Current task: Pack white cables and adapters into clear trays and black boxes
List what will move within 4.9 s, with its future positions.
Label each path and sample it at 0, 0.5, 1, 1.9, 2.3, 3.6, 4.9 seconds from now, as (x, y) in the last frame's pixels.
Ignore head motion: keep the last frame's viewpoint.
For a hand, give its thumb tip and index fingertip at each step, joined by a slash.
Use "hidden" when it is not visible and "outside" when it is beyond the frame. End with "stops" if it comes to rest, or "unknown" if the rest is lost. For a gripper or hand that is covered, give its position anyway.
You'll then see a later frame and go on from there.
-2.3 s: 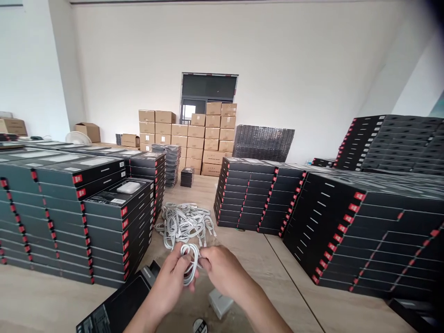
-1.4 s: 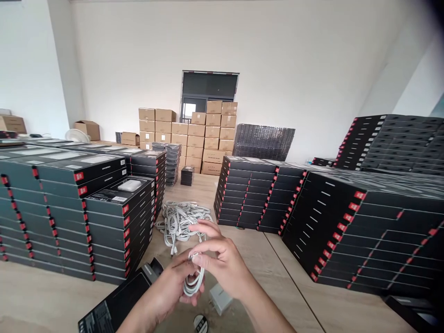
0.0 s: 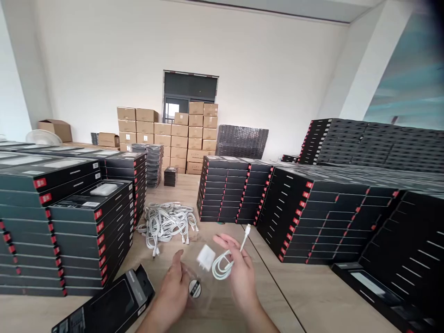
coiled white cable: (223, 265) (211, 264) (198, 263) (191, 271) (189, 271) (194, 286) (187, 281)
clear tray with white adapter: (201, 270) (199, 249) (190, 247) (185, 252) (182, 253) (190, 261) (181, 261)
left hand: (191, 269)/(187, 255) (203, 272)/(199, 257) (194, 257)/(192, 253) (189, 258)/(185, 236) (182, 250)/(181, 237) (198, 265)/(196, 243) (187, 265)/(185, 246)
right hand: (229, 237)/(221, 235) (222, 244)/(214, 232) (208, 253)/(207, 230) (200, 253)/(195, 244) (209, 247)/(208, 239) (206, 252)/(196, 244) (200, 259)/(190, 238)

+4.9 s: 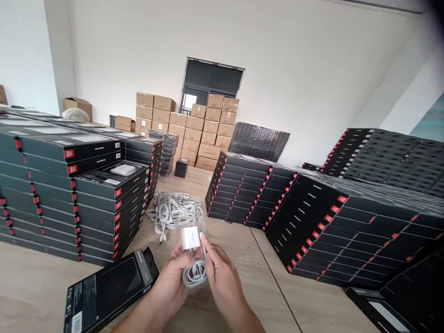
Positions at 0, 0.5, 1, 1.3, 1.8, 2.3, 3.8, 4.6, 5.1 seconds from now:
coiled white cable: (196, 274) (195, 269) (195, 275) (197, 296) (211, 268) (216, 254) (198, 248) (229, 260) hidden
clear tray with white adapter: (193, 253) (192, 248) (195, 253) (201, 274) (217, 256) (223, 250) (213, 241) (223, 241) hidden
black retail box: (111, 289) (111, 289) (111, 289) (111, 289) (130, 288) (148, 278) (168, 260) (211, 266) (205, 265)
left hand: (197, 259)/(196, 239) (192, 257)/(196, 232) (194, 261)/(197, 235) (203, 272)/(202, 243) (145, 287)/(151, 266) (160, 282)/(167, 266) (181, 267)/(191, 227) (211, 291)/(193, 227) (198, 260)/(193, 227)
right hand: (209, 255)/(201, 232) (219, 248)/(215, 229) (204, 271)/(205, 239) (225, 249)/(222, 231) (236, 251)/(238, 244) (242, 253)/(245, 243) (232, 248)/(236, 230) (242, 244)/(235, 238) (236, 246)/(228, 238)

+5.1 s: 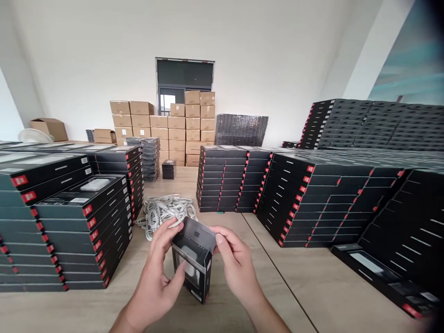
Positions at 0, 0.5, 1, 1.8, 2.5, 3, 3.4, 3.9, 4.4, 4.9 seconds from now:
black retail box: (193, 261) (194, 257) (194, 261) (185, 254) (86, 175) (87, 180) stops
black retail box: (380, 276) (380, 276) (380, 276) (380, 276) (380, 276) (380, 276) (380, 276) (384, 274) (282, 264) (165, 253)
left hand: (184, 257)/(175, 226) (180, 249)/(184, 240) (180, 249)/(186, 240) (163, 229)/(162, 216) (171, 234)/(174, 231) unknown
right hand: (219, 235)/(212, 229) (215, 246)/(210, 243) (210, 246)/(206, 243) (201, 252)/(203, 226) (79, 180)/(96, 162) (68, 203)/(77, 176) (86, 228)/(100, 182) (377, 275)/(366, 265) unknown

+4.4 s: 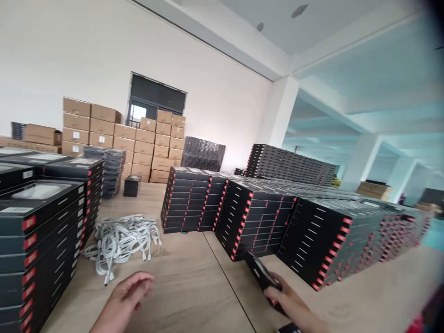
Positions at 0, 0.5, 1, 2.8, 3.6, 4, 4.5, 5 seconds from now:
black retail box: (233, 267) (130, 276) (154, 264) hidden hidden hidden outside outside
coiled white cable: hidden hidden hidden hidden hidden (145, 253) (164, 276) (149, 252)
left hand: (150, 278)/(152, 279) (130, 256)/(129, 247) (148, 283)/(141, 246) unknown

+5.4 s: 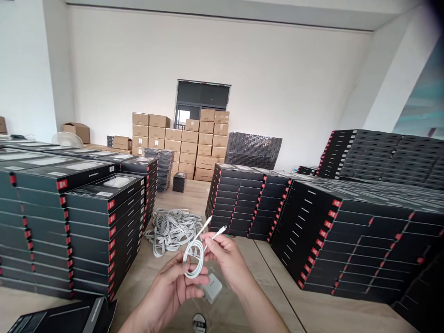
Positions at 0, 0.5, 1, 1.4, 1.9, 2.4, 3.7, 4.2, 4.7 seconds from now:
coiled white cable: (194, 257) (197, 252) (194, 247) (193, 255) (193, 265) (191, 265) (184, 266) (184, 268) (187, 272)
left hand: (193, 261)/(197, 260) (195, 261)/(199, 272) (195, 258)/(200, 265) (190, 255)/(188, 254) (189, 256)/(194, 272) (190, 253)/(193, 265) (193, 262)/(191, 260) (189, 264)/(189, 267) (191, 260)/(190, 266)
right hand: (206, 237)/(201, 237) (209, 232)/(208, 245) (209, 231)/(210, 237) (204, 236)/(206, 238) (206, 245)/(200, 247) (198, 246)/(197, 257) (187, 252)/(189, 252) (191, 243)/(192, 251) unknown

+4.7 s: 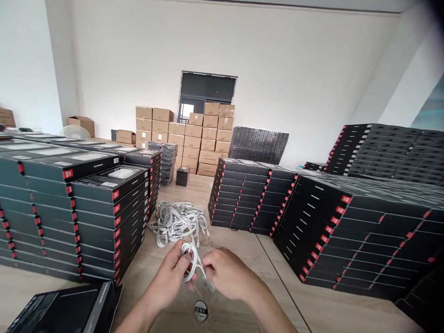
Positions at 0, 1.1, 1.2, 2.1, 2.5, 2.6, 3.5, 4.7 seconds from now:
clear tray with white adapter: (205, 295) (205, 295) (205, 295) (205, 295) (205, 295) (205, 295) (211, 272) (202, 253)
coiled white cable: (190, 262) (189, 261) (189, 261) (191, 268) (194, 264) (196, 258) (244, 270) (209, 274)
left hand: (195, 251)/(193, 256) (191, 253)/(191, 245) (191, 253)/(191, 245) (198, 252)/(197, 255) (196, 249)/(196, 241) (197, 250)/(196, 242) (202, 274)/(199, 259) (206, 262)/(197, 261)

